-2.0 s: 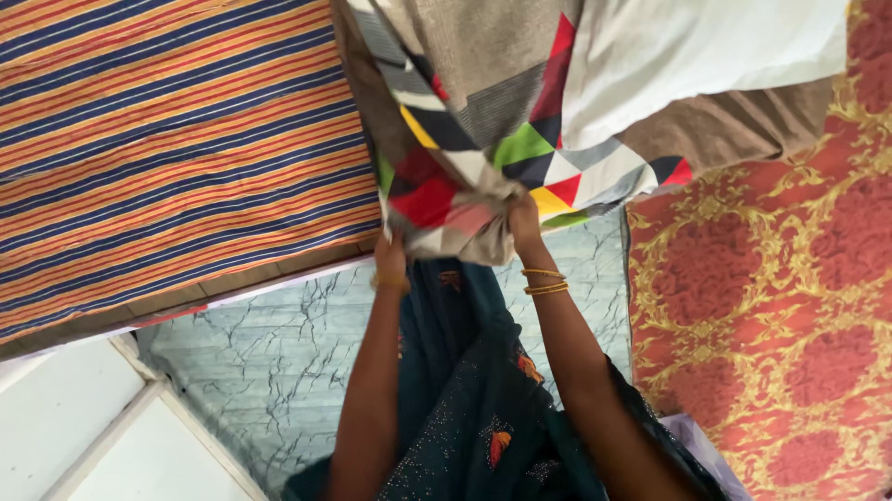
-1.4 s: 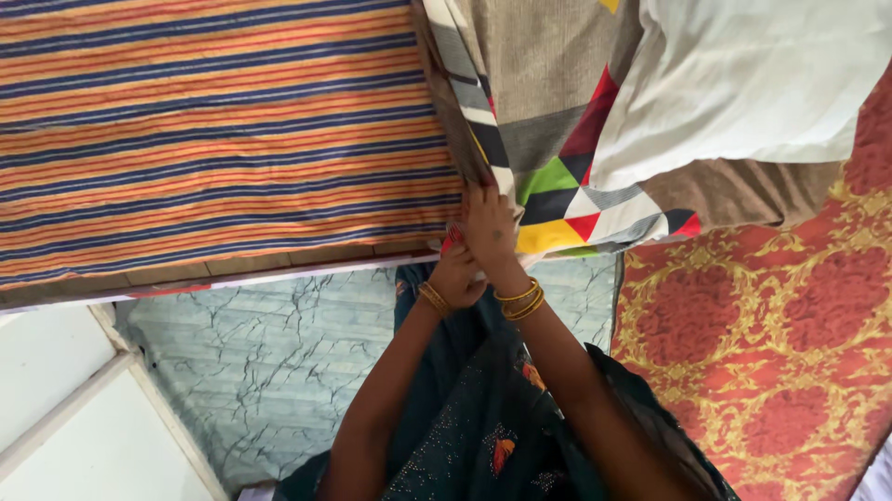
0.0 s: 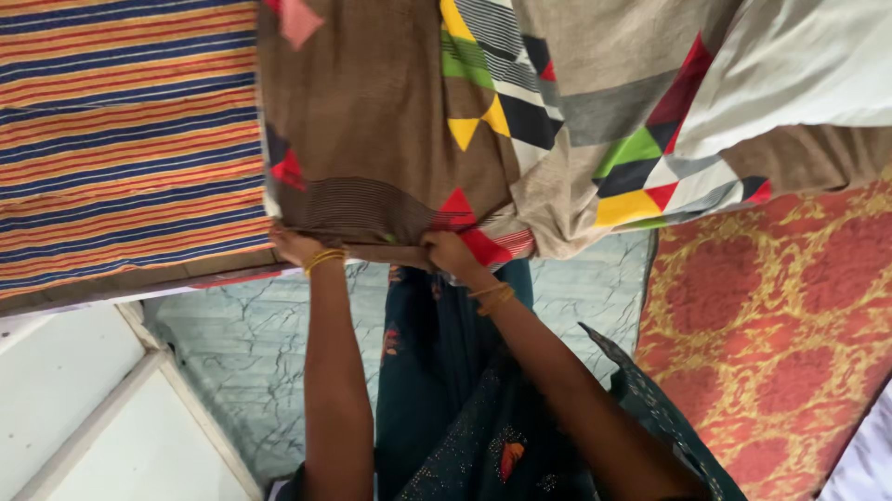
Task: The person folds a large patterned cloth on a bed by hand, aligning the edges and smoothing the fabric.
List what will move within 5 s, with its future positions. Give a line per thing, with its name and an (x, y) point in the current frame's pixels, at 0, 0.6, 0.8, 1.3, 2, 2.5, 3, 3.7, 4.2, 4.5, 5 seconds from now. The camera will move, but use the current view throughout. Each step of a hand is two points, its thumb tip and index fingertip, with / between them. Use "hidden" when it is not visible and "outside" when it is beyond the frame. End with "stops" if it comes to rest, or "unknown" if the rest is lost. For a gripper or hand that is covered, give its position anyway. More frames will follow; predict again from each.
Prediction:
brown sheet with colorful geometric pattern: (488, 125) (465, 154) (455, 156) (451, 155) (443, 154) (421, 145) (440, 119) (431, 82) (420, 83) (411, 103) (343, 136)
left hand: (262, 226)/(268, 205) (359, 219)/(330, 219) (337, 224)/(327, 232) (332, 240)/(310, 236) (241, 233)/(228, 229) (208, 246)/(164, 247) (341, 219)/(294, 163) (312, 196)/(305, 162) (337, 219)/(301, 162) (323, 210)/(307, 174) (187, 201)/(182, 186)
right hand: (428, 246)/(417, 242) (357, 266)/(344, 261) (362, 274)/(352, 274) (366, 263)/(364, 259) (392, 250)/(389, 240) (377, 263)/(387, 248) (382, 251)/(388, 242) (318, 185)/(334, 186) (305, 166)/(317, 157) (302, 163)/(317, 157) (186, 199)/(203, 189)

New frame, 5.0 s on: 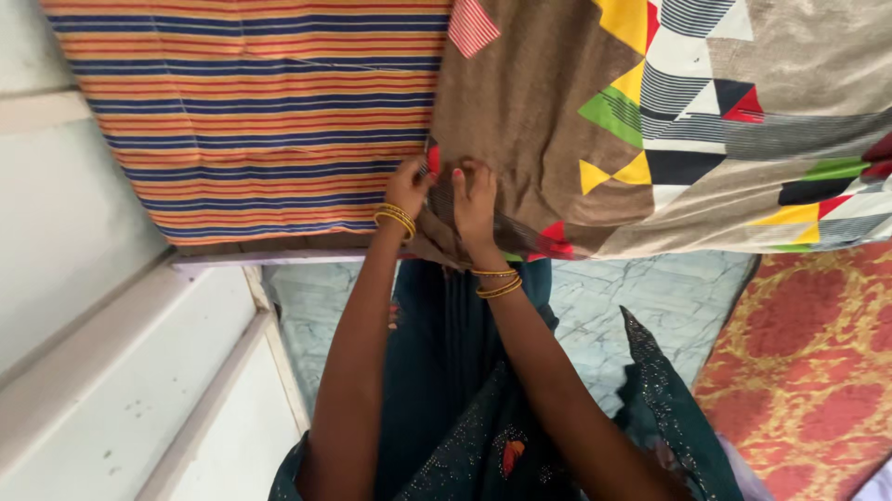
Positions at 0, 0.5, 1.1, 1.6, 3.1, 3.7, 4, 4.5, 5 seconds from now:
brown sheet with colorful geometric pattern: (641, 132) (668, 141) (684, 132) (682, 122) (513, 170) (496, 174) (501, 162) (556, 139) (622, 126)
left hand: (434, 173)/(429, 157) (471, 209)/(473, 206) (480, 112)/(478, 118) (475, 140)/(480, 145) (303, 220)/(319, 235) (288, 248)/(275, 248) (303, 258)/(299, 253) (352, 232)/(355, 233) (396, 153)/(401, 151)
right hand: (457, 171)/(467, 163) (482, 182)/(480, 185) (479, 197)/(476, 201) (464, 234)/(465, 223) (343, 273)/(345, 262) (319, 281)/(321, 278) (342, 263)/(350, 262) (389, 220)/(390, 214) (406, 254)/(410, 248)

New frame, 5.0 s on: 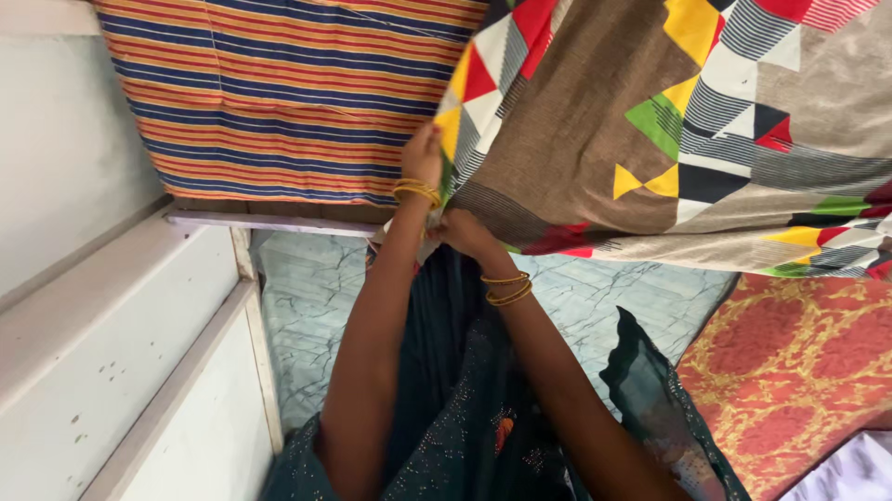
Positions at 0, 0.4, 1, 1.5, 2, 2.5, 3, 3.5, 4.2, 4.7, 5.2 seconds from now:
brown sheet with colorful geometric pattern: (676, 132) (625, 129) (568, 132) (588, 137) (608, 118) (506, 144) (435, 153) (404, 158) (434, 155) (444, 141) (487, 125)
left hand: (437, 128)/(440, 127) (338, 144)/(339, 150) (352, 225)/(356, 217) (357, 168)/(360, 157) (372, 164)/(372, 168) (256, 232)/(240, 220) (129, 196)/(145, 182) (159, 202)/(60, 183) (244, 200)/(184, 180) (212, 193)/(155, 187) (345, 158)/(281, 107)
right hand: (430, 236)/(433, 230) (395, 228)/(402, 224) (399, 168)/(398, 164) (420, 187)/(416, 182) (408, 187)/(407, 186) (370, 208)/(376, 200) (328, 234)/(341, 206) (309, 247)/(306, 243) (344, 233)/(344, 227) (328, 240)/(326, 238) (425, 181)/(431, 168)

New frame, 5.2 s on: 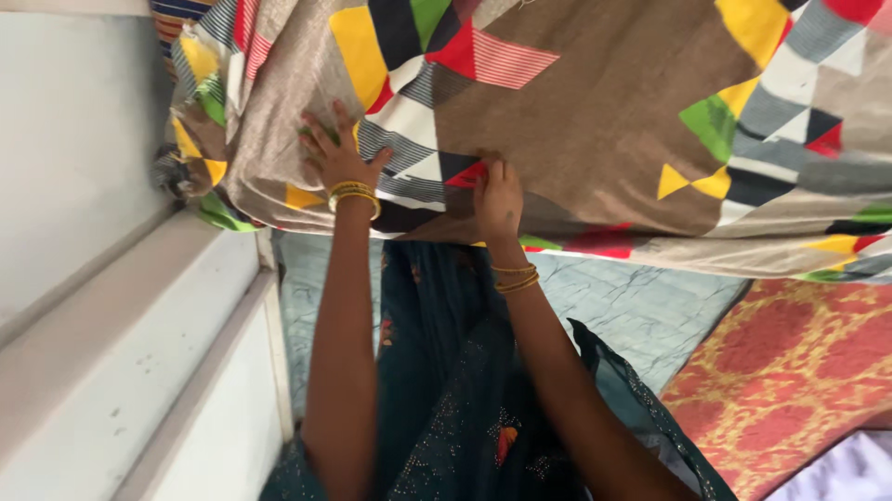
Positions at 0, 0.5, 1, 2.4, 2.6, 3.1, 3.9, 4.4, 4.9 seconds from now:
brown sheet with colorful geometric pattern: (544, 125) (572, 87) (555, 59) (539, 48) (558, 35) (565, 17) (625, 2) outside outside
left hand: (392, 153)/(334, 98) (393, 163)/(338, 98) (392, 161)/(336, 92) (277, 68)/(212, 39) (355, 75)/(305, 5) (354, 28)/outside (357, 26)/outside (347, 12)/outside (341, 24)/outside
right hand: (476, 180)/(482, 166) (487, 172)/(487, 166) (451, 146)/(463, 144) (438, 168)/(438, 157) (509, 259)/(538, 269) (539, 342)/(546, 348) outside outside outside

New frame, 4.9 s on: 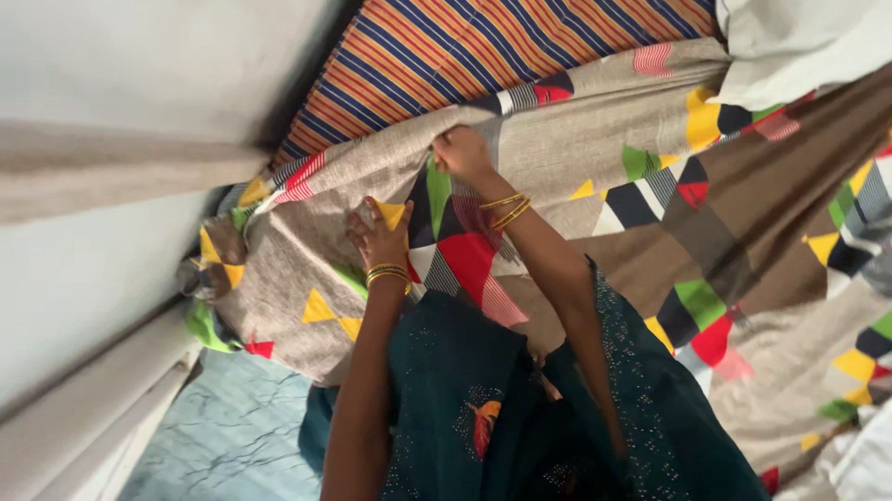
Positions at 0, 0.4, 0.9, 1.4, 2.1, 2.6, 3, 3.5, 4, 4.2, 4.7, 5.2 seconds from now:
brown sheet with colorful geometric pattern: (627, 250) (615, 224) (578, 224) (562, 203) (605, 209) (693, 223) stops
left hand: (395, 231)/(410, 201) (389, 234)/(357, 195) (296, 255)/(261, 250) (312, 255)/(235, 236) (310, 250)/(228, 241) (441, 226)/(410, 172) (451, 238)/(440, 179) (431, 229)/(431, 187) (402, 303)/(389, 277) (405, 301)/(392, 278) (400, 300)/(385, 284) (459, 133)/(457, 118)
right hand: (431, 138)/(436, 156) (433, 134)/(435, 152) (386, 174)/(382, 160) (319, 99)/(314, 93) (444, 167)/(436, 143) (613, 157)/(635, 125) (622, 154)/(644, 124) (629, 152)/(649, 123) stops

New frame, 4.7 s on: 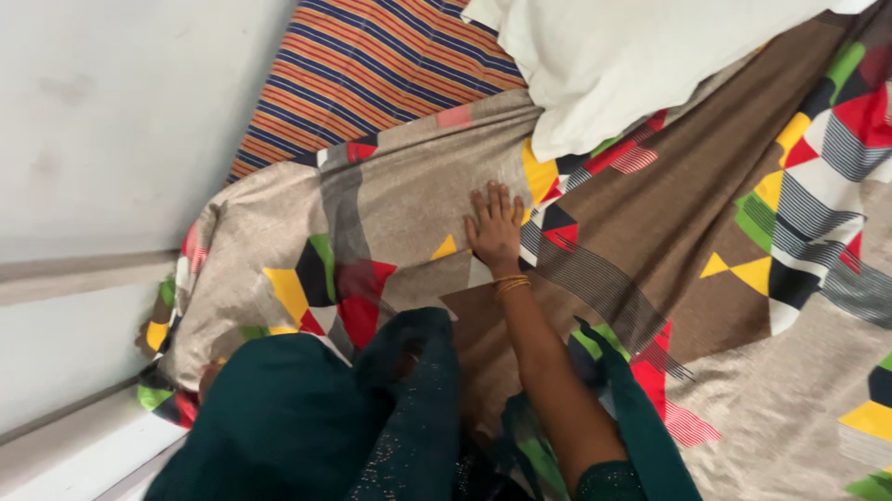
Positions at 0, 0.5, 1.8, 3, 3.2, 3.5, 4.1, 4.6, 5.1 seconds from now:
brown sheet with colorful geometric pattern: (585, 271) (585, 271) (608, 265) (706, 215) (706, 225) (653, 250) (624, 229) (571, 207) (571, 152)
white pillow: (634, 53) (634, 53) (634, 53) (682, 1) outside outside outside (882, 242) (882, 242)
left hand: (260, 371)/(255, 358) (281, 229)/(287, 217) (399, 155)/(414, 137) (499, 127)/(449, 91) (500, 126)/(451, 89) (507, 118)/(493, 81) (445, 98)/(448, 87) (394, 205)/(395, 172) (378, 227)/(387, 186)
right hand: (466, 218)/(476, 191) (463, 216)/(473, 188) (487, 228)/(474, 190) (563, 15)/outside (579, 12)/outside outside outside (615, 176)/(613, 171) (424, 156)/(424, 160)

